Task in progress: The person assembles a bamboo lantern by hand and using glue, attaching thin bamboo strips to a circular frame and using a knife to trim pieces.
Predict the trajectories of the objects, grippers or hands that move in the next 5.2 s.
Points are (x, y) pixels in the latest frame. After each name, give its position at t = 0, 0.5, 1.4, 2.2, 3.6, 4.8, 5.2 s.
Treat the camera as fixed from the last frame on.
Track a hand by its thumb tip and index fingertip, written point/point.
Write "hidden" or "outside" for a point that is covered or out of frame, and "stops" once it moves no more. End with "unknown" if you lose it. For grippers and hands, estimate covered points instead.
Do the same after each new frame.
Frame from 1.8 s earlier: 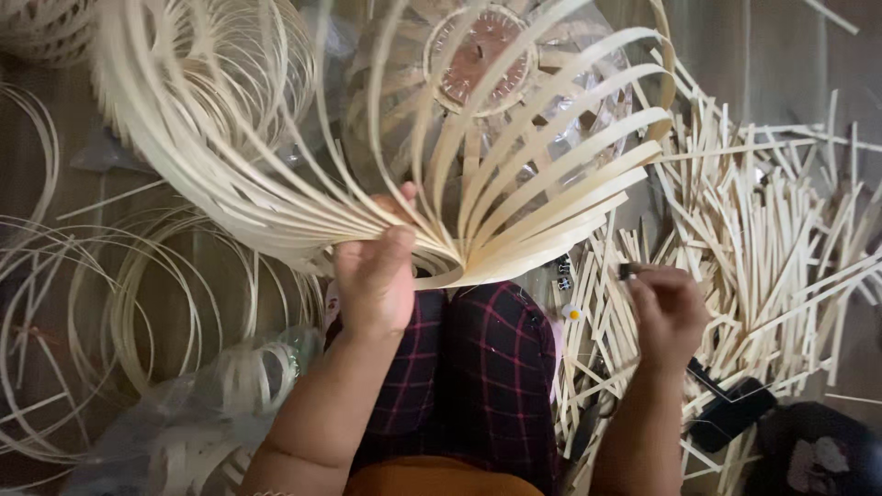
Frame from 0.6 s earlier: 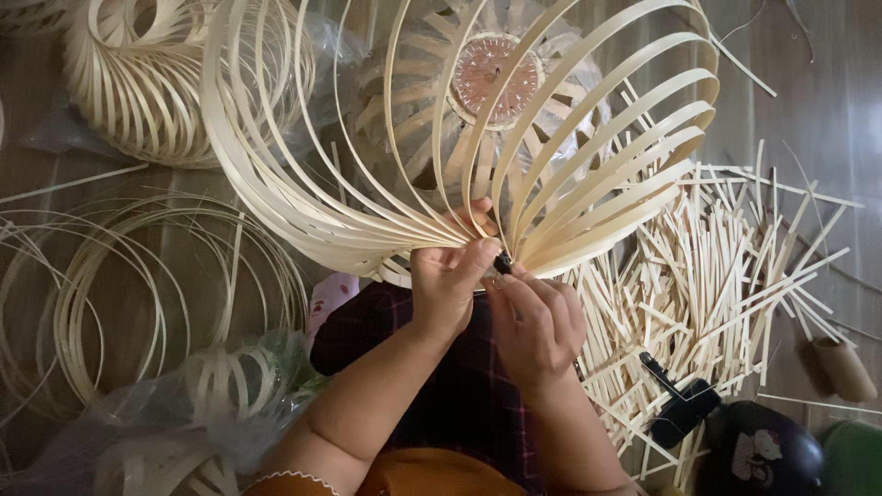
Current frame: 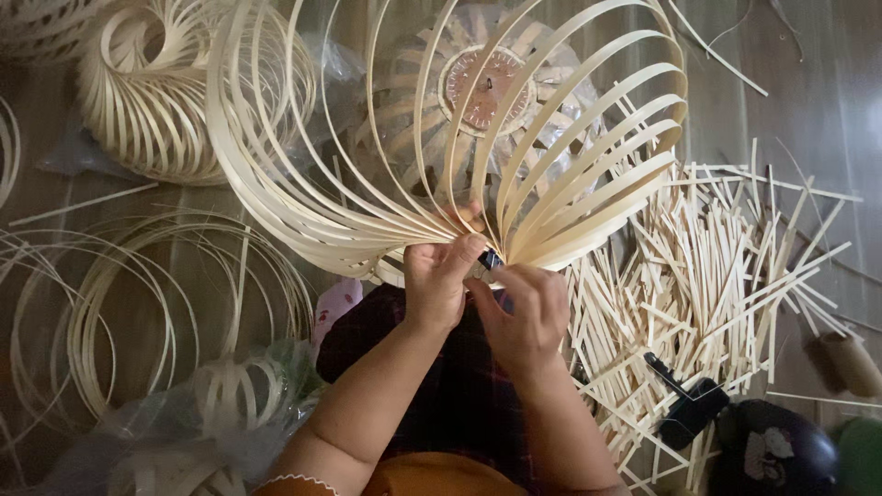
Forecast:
spiral bamboo lantern shade: (444, 138) (446, 140) (457, 141) (394, 119) (260, 232) (185, 122) (161, 130)
small black binder clip: (489, 259) (499, 260) (507, 255) (450, 193) (265, 169) (151, 64) (168, 66)
left hand: (479, 239)/(473, 211) (483, 241)/(476, 216) (493, 245)/(489, 217) (433, 168)/(425, 131) (275, 252)/(276, 252) (175, 96)/(177, 111) (139, 75)/(149, 95)
right hand: (475, 277)/(501, 271) (488, 267)/(513, 264) (491, 267)/(518, 260) (600, 223)/(588, 206) (460, 200)/(448, 203) (427, 210)/(441, 195) (442, 217)/(454, 199)

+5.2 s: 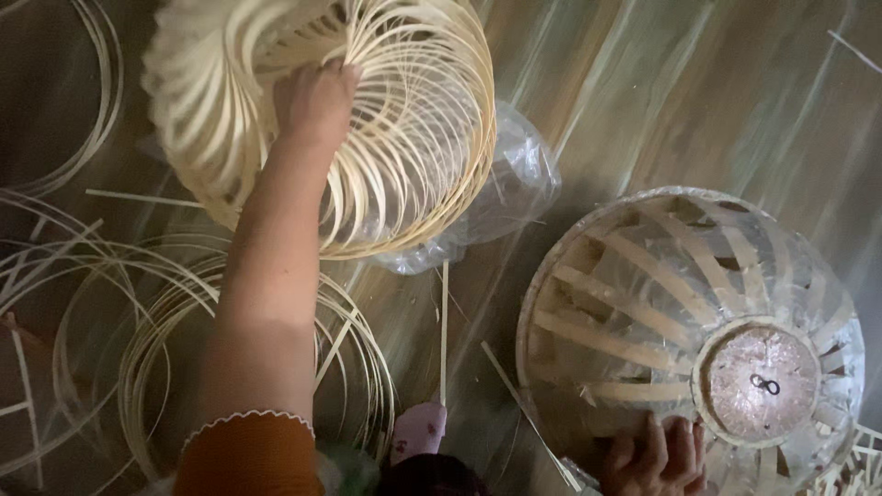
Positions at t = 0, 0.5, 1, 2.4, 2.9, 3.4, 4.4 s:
spiral bamboo lantern shade: (324, 103) (345, 102) (351, 111) (350, 69) (364, 81) stops
small black binder clip: (380, 45) (401, 57) (394, 62) outside (400, 9) (400, 9) hidden
left hand: (358, 64)/(346, 78) (416, 109)/(378, 116) (416, 105)/(377, 104) (352, 194)/(340, 164) (359, 429)/(358, 412) (355, 457)/(349, 442) (231, 482)/(216, 465)
right hand: (631, 430)/(655, 418) (621, 422)/(651, 411) (625, 417)/(650, 401) (623, 371)/(646, 359) (607, 372)/(638, 356) (651, 442)/(646, 428) (521, 452)/(519, 441)

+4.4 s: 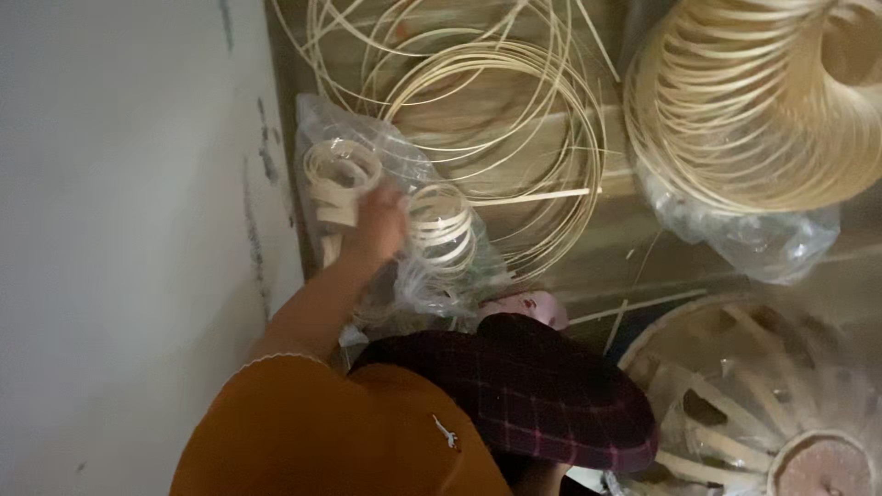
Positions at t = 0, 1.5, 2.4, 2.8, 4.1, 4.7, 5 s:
large thin bamboo hoop: hidden (395, 92) outside outside (839, 483) outside outside
left hand: (405, 220)/(404, 203) (439, 225)/(441, 212) (607, 380)/(641, 387) (704, 336)/(769, 294) (772, 280)/(815, 267) (809, 415)/(807, 400) outside
right hand: (578, 413)/(573, 408) (592, 455)/(587, 445) outside outside outside outside outside

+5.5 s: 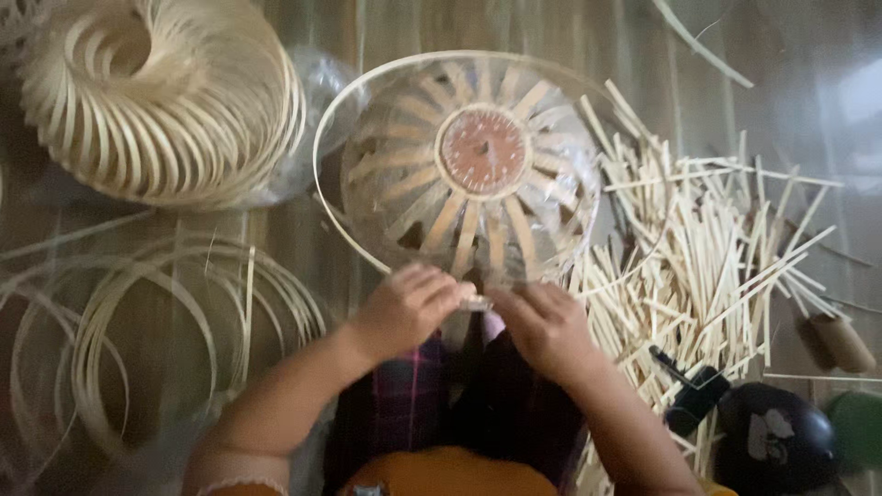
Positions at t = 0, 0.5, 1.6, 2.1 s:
large thin bamboo hoop: (496, 176) (499, 197) stops
left hand: (450, 306)/(464, 292) (462, 331)/(461, 319) (466, 330)/(468, 316) (466, 327)/(469, 315)
right hand: (500, 315)/(495, 296) (488, 329)/(490, 314) (495, 323)/(496, 309) (492, 321)/(489, 310)

